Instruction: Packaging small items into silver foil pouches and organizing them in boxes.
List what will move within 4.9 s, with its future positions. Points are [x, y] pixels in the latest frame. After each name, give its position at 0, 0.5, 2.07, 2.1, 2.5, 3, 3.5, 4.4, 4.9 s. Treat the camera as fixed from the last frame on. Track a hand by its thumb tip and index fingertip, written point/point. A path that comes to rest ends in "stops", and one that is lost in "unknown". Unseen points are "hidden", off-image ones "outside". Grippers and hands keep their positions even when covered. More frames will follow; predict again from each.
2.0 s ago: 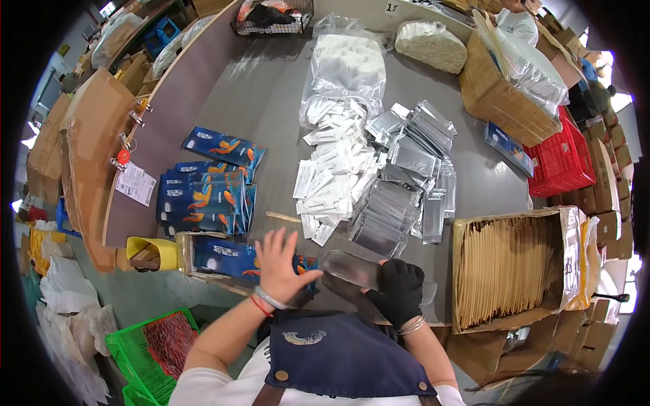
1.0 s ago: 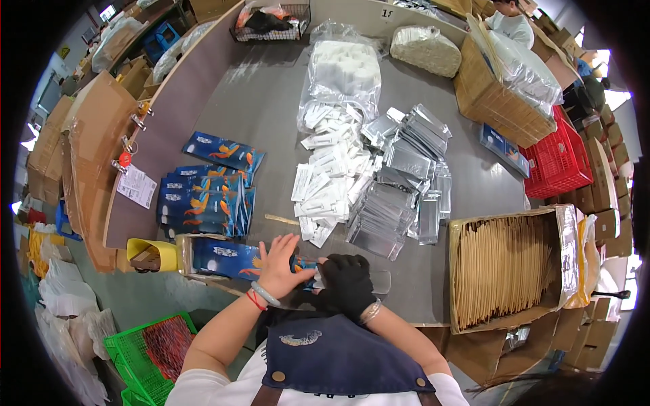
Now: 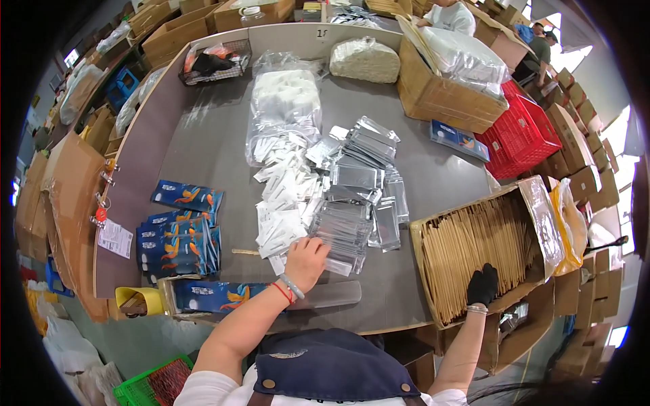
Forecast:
clear plastic loading guide: [327, 294] [327, 294] [344, 277] [345, 277] [339, 289] [343, 296] [313, 294] stops
stack of blue printed pouches: [179, 246] [179, 246] [179, 246] [179, 246] [179, 246] [179, 246] [179, 246] [186, 183] [188, 187]
blue printed pouch: [232, 296] [232, 296] [232, 296] [232, 296] [232, 296] [232, 296] [232, 296] [185, 189] [182, 208]
blue printed pouch: hidden hidden [212, 286] [211, 287] [214, 305] [222, 295] [217, 298] stops
left hand: [324, 264]/[328, 252] [323, 280]/[321, 271] [273, 284]/[268, 265] [280, 288]/[275, 269] [278, 301]/[260, 275] [285, 303]/[263, 275] [258, 283]/[238, 257] [230, 204]/[207, 179] [289, 249]/[284, 248]
right hand: [481, 270]/[485, 270] [424, 273]/[423, 267] [334, 293]/[347, 268] [333, 294]/[347, 269] [327, 303]/[338, 280] [330, 311]/[338, 285] [294, 311]/[294, 280] [360, 298]/[372, 281] [356, 294]/[368, 282]

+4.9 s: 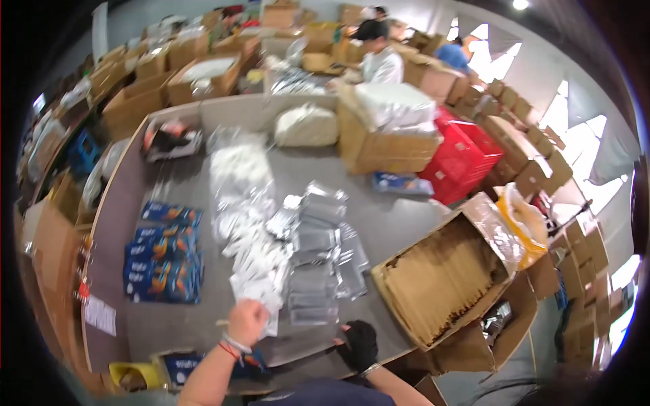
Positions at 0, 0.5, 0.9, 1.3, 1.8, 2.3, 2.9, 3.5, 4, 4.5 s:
clear plastic loading guide: [300, 347] [307, 343] [307, 343] [307, 343] [307, 343] [307, 343] [307, 343] [327, 336] [323, 347] [305, 349]
blue printed pouch: [208, 366] [208, 366] [208, 366] [213, 366] [214, 370] [217, 364] [232, 362] [190, 329] [169, 311] [169, 311]
wooden chopsticks: hidden hidden hidden hidden hidden [353, 313] [302, 344] hidden hidden hidden
white sachet and silver foil packet: [268, 317] [317, 314] [309, 323] [301, 345] [299, 349] [297, 349] [298, 350] hidden hidden hidden
left hand: [267, 313]/[263, 313] [306, 324]/[303, 311] [306, 330]/[299, 322] [288, 355]/[285, 344] [281, 358]/[279, 350] [268, 373]/[256, 348] [286, 367]/[279, 342] [236, 341]/[236, 330] [270, 356]/[237, 335] [254, 323]/[249, 315]
right hand: [338, 341]/[346, 328] [421, 299]/[433, 290] [432, 292]/[438, 290] [433, 291]/[438, 289] [433, 290]/[439, 286] [391, 317]/[384, 312] [325, 341]/[324, 332] [324, 353]/[327, 330] [315, 363]/[314, 339] [344, 331]/[349, 312]

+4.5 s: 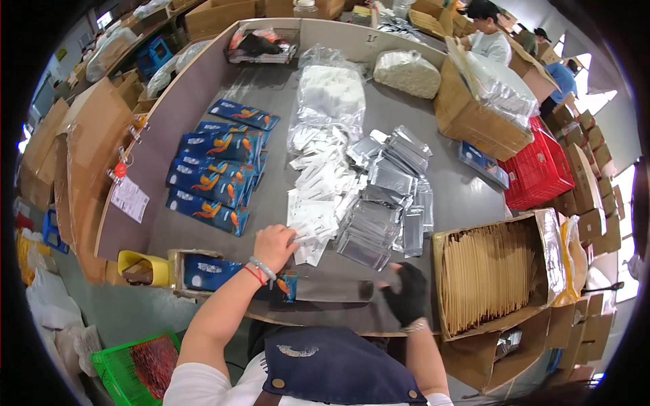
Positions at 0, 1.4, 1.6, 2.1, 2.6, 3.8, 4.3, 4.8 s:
clear plastic loading guide: [330, 290] [330, 290] [330, 290] [330, 290] [367, 289] stops
blue printed pouch: [244, 280] [242, 278] [242, 280] [261, 281] [210, 212] [202, 210] stops
wooden chopsticks: hidden [355, 276] [340, 290] hidden hidden hidden hidden hidden
white sachet and silver foil packet: [301, 235] [331, 292] [331, 292] hidden hidden hidden hidden hidden
white sachet and silver foil packet: hidden hidden hidden hidden hidden hidden [358, 257] [342, 267]
left hand: [296, 247]/[293, 237] [315, 297]/[314, 278] [298, 307]/[300, 276] [317, 298]/[325, 271] [276, 264]/[273, 243] [327, 253]/[326, 250] [340, 258]/[352, 243] [329, 277]/[329, 266]
right hand: [383, 286]/[396, 269] [394, 291]/[390, 279] [371, 298]/[366, 287] [323, 296]/[331, 278] [355, 301]/[367, 275] [477, 294]/[488, 291] [478, 287]/[484, 282] [489, 288]/[494, 285]

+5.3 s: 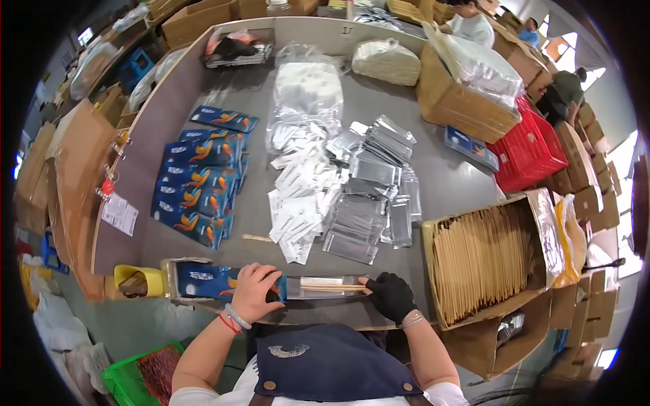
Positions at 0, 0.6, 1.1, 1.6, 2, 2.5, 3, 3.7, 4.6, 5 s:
clear plastic loading guide: [327, 288] [327, 288] [348, 296] [370, 296] [367, 298] [355, 307] [348, 306] [325, 295] stops
blue printed pouch: [232, 283] [238, 292] [228, 275] [186, 224] stops
blue printed pouch: hidden hidden hidden [218, 289] [221, 285] [265, 284] [262, 287] [257, 291] [227, 293] [227, 293]
white sachet and silver foil packet: hidden hidden hidden hidden hidden hidden hidden hidden [273, 227] [342, 256]
left hand: [282, 307]/[282, 275] [302, 305]/[307, 277] [286, 292]/[297, 286] [283, 289]/[276, 266] [283, 292]/[263, 262] [276, 288]/[259, 259] unknown
right hand: [367, 291]/[363, 280] [312, 294]/[317, 281] [326, 301]/[334, 275] [343, 297]/[355, 274] [341, 301]/[351, 277] [326, 310]/[330, 283] [322, 309]/[322, 282] [290, 303]/[289, 276] [476, 285]/[489, 280] [477, 280]/[483, 277]

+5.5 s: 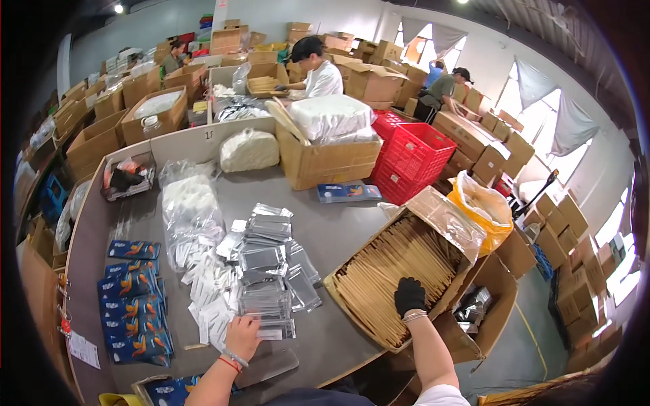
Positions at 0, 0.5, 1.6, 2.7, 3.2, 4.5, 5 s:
blue printed pouch: [185, 390] [185, 390] [205, 385] [137, 351] stops
wooden chopsticks: hidden [412, 265] [265, 369] hidden hidden hidden hidden
wooden chopsticks: hidden hidden hidden hidden hidden [285, 343] [274, 362]
white sachet and silver foil packet: [272, 332] [261, 362] hidden hidden hidden hidden hidden
white sachet and silver foil packet: hidden hidden hidden hidden [223, 330] [270, 367] [268, 368]
left hand: [261, 340]/[260, 326] [258, 370]/[253, 360] [259, 387]/[248, 362] [243, 379]/[211, 361] [224, 338]/[217, 331] [258, 379]/[250, 366] [260, 389]/[245, 363]
right hand: [398, 291]/[404, 287] [413, 290]/[417, 285] [271, 373]/[270, 363] [278, 385]/[270, 360] [340, 322]/[341, 306] [321, 338]/[313, 334] [294, 355]/[294, 351]

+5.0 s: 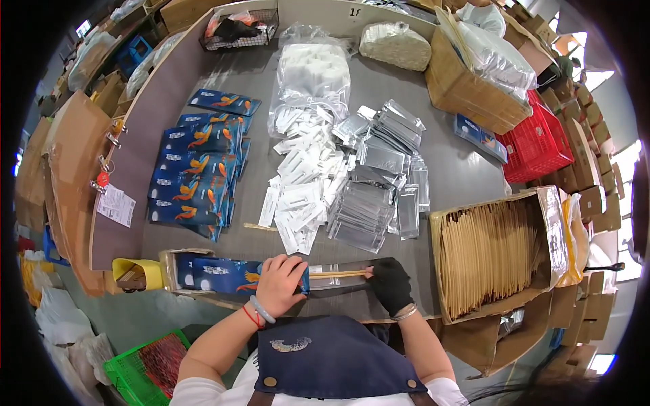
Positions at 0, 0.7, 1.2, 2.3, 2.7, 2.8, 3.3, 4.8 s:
clear plastic loading guide: [338, 276] [363, 272] [352, 283] [333, 279] [333, 279] [333, 279] [333, 279] [356, 270]
blue printed pouch: [247, 276] [207, 220] [189, 218] stops
white sachet and silver foil packet: hidden hidden hidden [348, 235] [350, 243] [352, 244] [327, 273] hidden
left hand: [305, 298]/[308, 265] [255, 252]/[258, 241] [293, 281]/[267, 249] [333, 242]/[337, 229] [336, 241]/[343, 226] [336, 240]/[343, 228] [308, 279]/[305, 270] [308, 291]/[321, 270]
right hand: [359, 277]/[362, 272] [352, 289]/[363, 262] [341, 299]/[348, 271] [486, 273]/[495, 269] [483, 273]/[488, 271] [483, 274]/[488, 271] [492, 274]/[495, 270] [326, 288]/[335, 265]

